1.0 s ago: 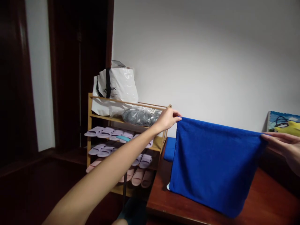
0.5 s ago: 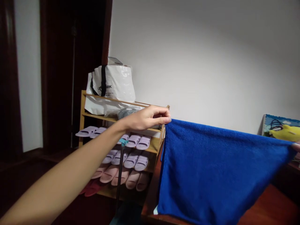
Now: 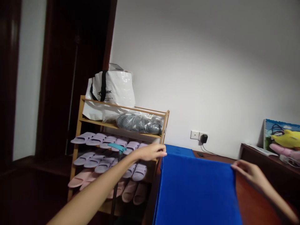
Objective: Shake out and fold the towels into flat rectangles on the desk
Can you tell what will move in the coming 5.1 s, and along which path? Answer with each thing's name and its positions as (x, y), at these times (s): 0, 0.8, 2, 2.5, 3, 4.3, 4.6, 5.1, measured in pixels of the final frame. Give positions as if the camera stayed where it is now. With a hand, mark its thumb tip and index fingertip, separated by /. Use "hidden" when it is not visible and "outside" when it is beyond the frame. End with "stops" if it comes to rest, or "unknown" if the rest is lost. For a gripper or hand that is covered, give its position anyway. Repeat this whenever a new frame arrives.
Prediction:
blue towel: (199, 191) (183, 187) outside (226, 217) (207, 183) (185, 186) (184, 190) (187, 193)
left hand: (167, 154)/(163, 158) (163, 169)/(166, 166) outside (156, 169)/(149, 172) (168, 130)/(164, 132) (175, 156)/(173, 153) (182, 167)/(179, 162) (175, 214)/(180, 192)
right hand: (232, 167)/(233, 170) (201, 176)/(199, 172) unknown

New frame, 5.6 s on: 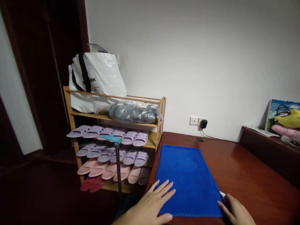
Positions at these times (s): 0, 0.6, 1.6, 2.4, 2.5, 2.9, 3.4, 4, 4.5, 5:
left hand: (170, 222)/(178, 192) (172, 201)/(177, 184) unknown
right hand: (220, 203)/(224, 209) (209, 202)/(205, 186) (217, 216)/(207, 199) (217, 191)/(219, 193) (212, 186)/(214, 190) (223, 203)/(218, 201) (216, 205)/(212, 199) (227, 206)/(218, 202) (219, 196)/(218, 196) (221, 202)/(225, 209)

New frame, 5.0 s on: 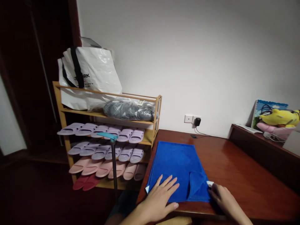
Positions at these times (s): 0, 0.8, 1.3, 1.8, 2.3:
blue towel: (177, 169) (176, 171) (178, 171) (178, 163) (174, 146)
left hand: (177, 208)/(182, 185) (171, 208)/(177, 186) (155, 186)/(159, 175) (167, 179)/(169, 166) (167, 156)/(168, 149)
right hand: (210, 189)/(213, 195) (192, 173)/(191, 167) (207, 179)/(203, 183) (189, 181)/(185, 168) (184, 155)/(183, 149)

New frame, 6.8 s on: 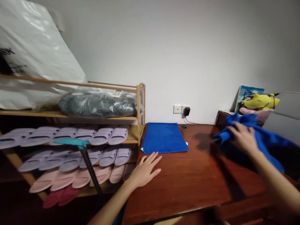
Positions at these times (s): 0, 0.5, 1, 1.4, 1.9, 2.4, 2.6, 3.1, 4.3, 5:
rolled blue towel: hidden (238, 151) (233, 152) (206, 171) (209, 176) (189, 187) (190, 189) (183, 191) (184, 181) (180, 196)
left hand: (160, 171)/(163, 158) (159, 169)/(163, 157) (160, 170)/(162, 159) (161, 174)/(164, 162) (164, 191)/(168, 175) (162, 192)/(166, 175) (163, 193)/(167, 176) (162, 195)/(165, 174) (165, 189)/(171, 170) (172, 195)/(174, 181)

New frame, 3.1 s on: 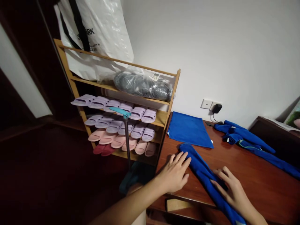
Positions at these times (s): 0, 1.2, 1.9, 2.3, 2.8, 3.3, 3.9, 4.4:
rolled blue towel: (210, 181) (211, 173) (210, 185) (203, 176) (205, 170) (204, 171) (214, 187) (215, 192)
left hand: (188, 176)/(192, 160) (190, 172)/(199, 158) (202, 180)/(203, 169) (192, 184)/(195, 174) (191, 185)/(194, 171) (194, 186)/(196, 172) (195, 185)/(194, 176) (181, 175)/(183, 176)
right hand: (214, 183)/(211, 174) (219, 183)/(214, 178) (215, 198)/(204, 185) (212, 191)/(204, 179) (220, 192)/(210, 175) unknown

